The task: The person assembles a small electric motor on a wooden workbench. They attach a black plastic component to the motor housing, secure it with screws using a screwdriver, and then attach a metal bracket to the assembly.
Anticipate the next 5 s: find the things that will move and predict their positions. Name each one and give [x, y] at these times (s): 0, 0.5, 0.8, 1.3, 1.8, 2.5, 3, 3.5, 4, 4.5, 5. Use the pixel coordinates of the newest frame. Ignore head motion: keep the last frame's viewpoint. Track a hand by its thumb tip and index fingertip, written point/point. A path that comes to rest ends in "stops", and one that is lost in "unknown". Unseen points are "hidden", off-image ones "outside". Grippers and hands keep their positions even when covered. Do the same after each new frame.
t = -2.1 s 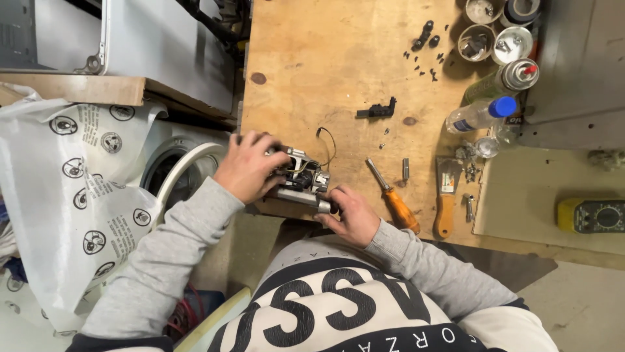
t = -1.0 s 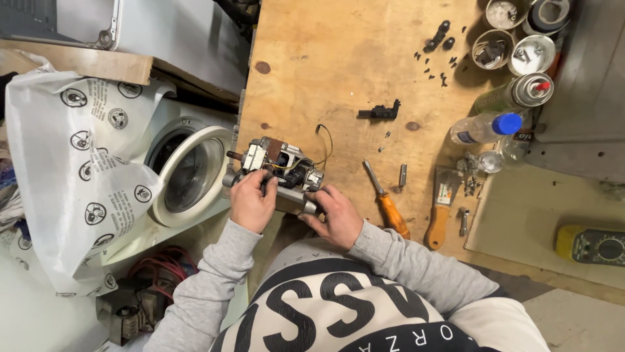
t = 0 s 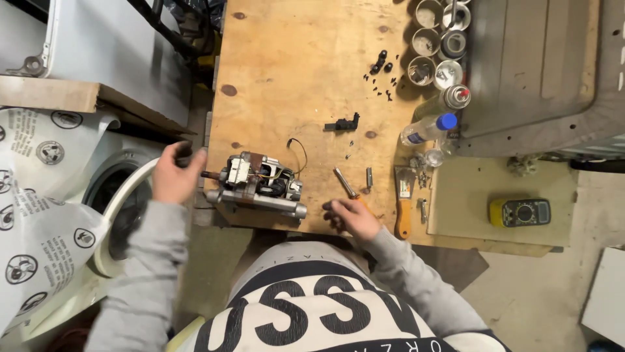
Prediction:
small metal electric motor: [260, 182] [259, 186] [252, 187] [250, 193] [250, 191] [270, 175] [263, 174] [243, 189] [238, 185] stops
black plastic brush holder: [344, 124] [344, 124] [344, 124] [344, 124] [344, 124] [349, 127] [337, 159] [285, 215] [270, 216] [263, 214] [272, 214]
left hand: [202, 152]/[183, 142] [213, 164]/[214, 175] [202, 171]/[203, 185] [202, 169]/[201, 174] [234, 140]/[229, 142] [288, 171]/[252, 141] [267, 173]/[236, 148] [239, 192]/[212, 163] [233, 191]/[208, 161] [235, 193]/[206, 161] [237, 194]/[207, 161]
right hand: [333, 204]/[326, 206] [297, 175]/[285, 186] [299, 177]/[297, 189] [288, 210]/[289, 194] [275, 241]/[277, 216] [353, 127]/[364, 118] [338, 161]/[346, 155] [290, 223]/[296, 211] [264, 221]/[276, 209] [264, 220]/[276, 215] [264, 222]/[282, 213]

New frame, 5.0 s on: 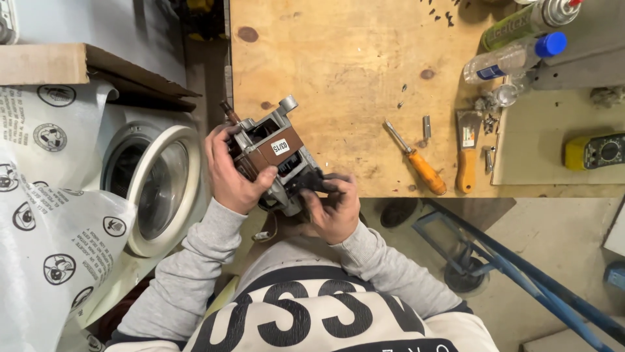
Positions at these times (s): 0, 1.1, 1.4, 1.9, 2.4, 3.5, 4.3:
small metal electric motor: [271, 158] [272, 157] [274, 156] [277, 154] [278, 153] [286, 150] [286, 151]
black plastic brush holder: [309, 182] [303, 182] [301, 186] [297, 185] [298, 182] [305, 187] [315, 164]
left hand: [276, 166]/[230, 128] [277, 168]/[230, 129] [278, 170]/[234, 129] [280, 168]/[236, 127] [280, 164]/[236, 125] [287, 171]/[241, 130] [298, 165]/[248, 126]
right hand: [306, 193]/[327, 181] [297, 194]/[317, 177] [294, 194]/[308, 180] [298, 192]/[299, 180] [305, 191]/[302, 178] [312, 196]/[318, 183] [318, 178]/[317, 133]

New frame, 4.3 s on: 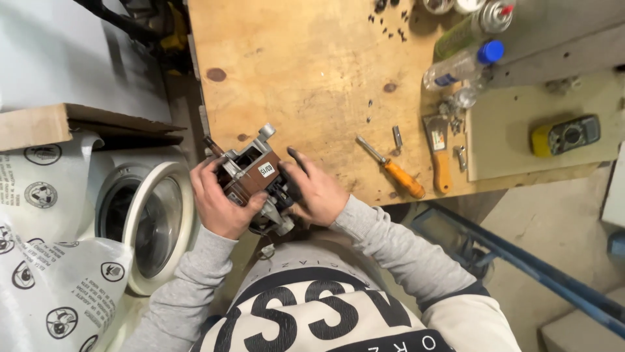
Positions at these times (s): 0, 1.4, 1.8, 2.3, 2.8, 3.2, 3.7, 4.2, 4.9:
small metal electric motor: [256, 180] [284, 179] [289, 185] [282, 194] [284, 201] [284, 200] [284, 205] [291, 205] [291, 212]
black plastic brush holder: [287, 188] [311, 148] [296, 158] [290, 167] [291, 179] [284, 185] [273, 193] [285, 184] [288, 189]
left hand: [268, 193]/[217, 161] [275, 136]/[263, 141] [257, 160]/[255, 151] [253, 174]/[248, 154] [227, 201]/[213, 178] [280, 197]/[273, 166] [280, 209]/[282, 161] [293, 201]/[290, 163] [294, 200]/[288, 171]
right hand: [292, 201]/[283, 159] [303, 161]/[306, 179] [300, 146]/[299, 161] [300, 155]/[304, 162] [310, 164]/[309, 173] [318, 203]/[303, 182] [333, 223]/[321, 193] [379, 143]/[382, 135] [366, 119]/[365, 113]

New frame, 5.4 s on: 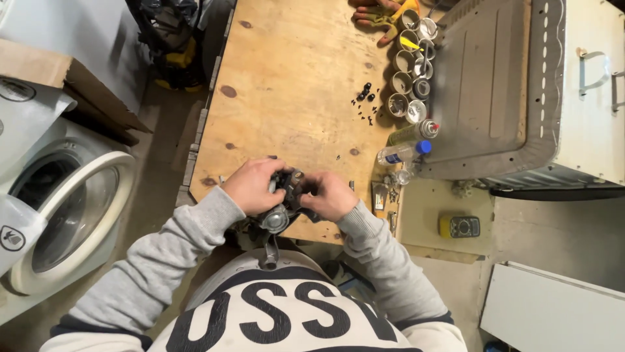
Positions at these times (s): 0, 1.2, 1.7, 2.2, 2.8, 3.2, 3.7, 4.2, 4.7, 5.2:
metal socket bit: [352, 186] [352, 186] [352, 186] [352, 186] [351, 190] [337, 190] [300, 203] [298, 203] [298, 204] [292, 202]
left hand: [283, 191]/[287, 172] [284, 194]/[290, 175] [283, 192]/[289, 173] [285, 191]/[291, 170] [285, 191]/[289, 173] [286, 197]/[290, 176] [290, 195]/[293, 175] [290, 195]/[293, 178] [293, 188]/[293, 180] [291, 193]/[303, 193]
right hand: [302, 200]/[297, 196] [293, 203]/[295, 194] [292, 207]/[292, 196] [297, 204]/[300, 196] [347, 193]/[356, 193] [341, 199]/[344, 190] [301, 221]/[305, 208] [302, 220]/[303, 209] [301, 215]/[309, 222] [296, 220]/[303, 212]

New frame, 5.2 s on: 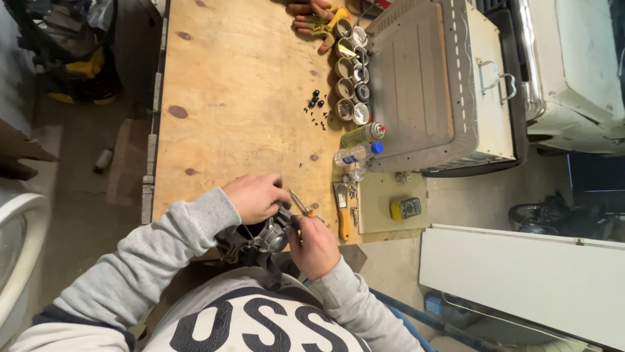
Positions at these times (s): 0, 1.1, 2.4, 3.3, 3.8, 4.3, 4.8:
left hand: [279, 205]/[289, 203] [270, 214]/[281, 205] [264, 214]/[272, 210] stops
right hand: [291, 229]/[295, 220] [283, 231]/[287, 216] [282, 237]/[279, 221] [282, 229]/[286, 227] [288, 232]/[283, 215] stops

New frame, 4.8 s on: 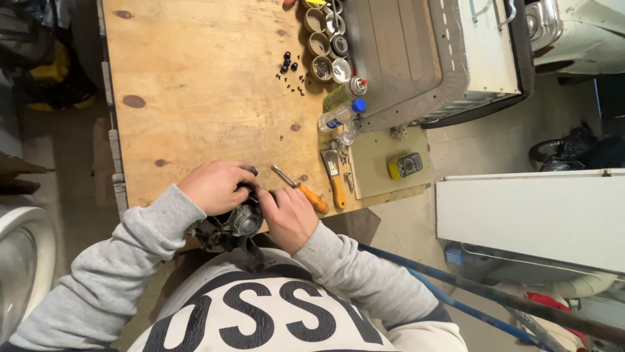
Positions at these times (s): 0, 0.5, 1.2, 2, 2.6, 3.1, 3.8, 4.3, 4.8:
black plastic brush holder: [251, 192] [248, 193] [246, 192] [246, 185] [230, 186] [230, 187] [243, 186] stops
metal socket bit: hidden hidden [254, 189] [256, 188] [300, 159] [301, 156] [304, 149] stops
left hand: [244, 190]/[253, 185] [242, 190]/[252, 185] [241, 190]/[251, 185] [242, 188]/[250, 171] [236, 193]/[236, 169] [233, 188]/[238, 172] [242, 187]/[249, 173] [245, 193]/[248, 178] [241, 195]/[244, 183]
right hand: [269, 207]/[264, 189] [264, 205]/[265, 200] [265, 211]/[254, 190] [258, 203]/[266, 199] [302, 163]/[306, 161] [282, 139]/[284, 134] [274, 193]/[268, 185] [259, 203]/[259, 191] [256, 194]/[248, 184]

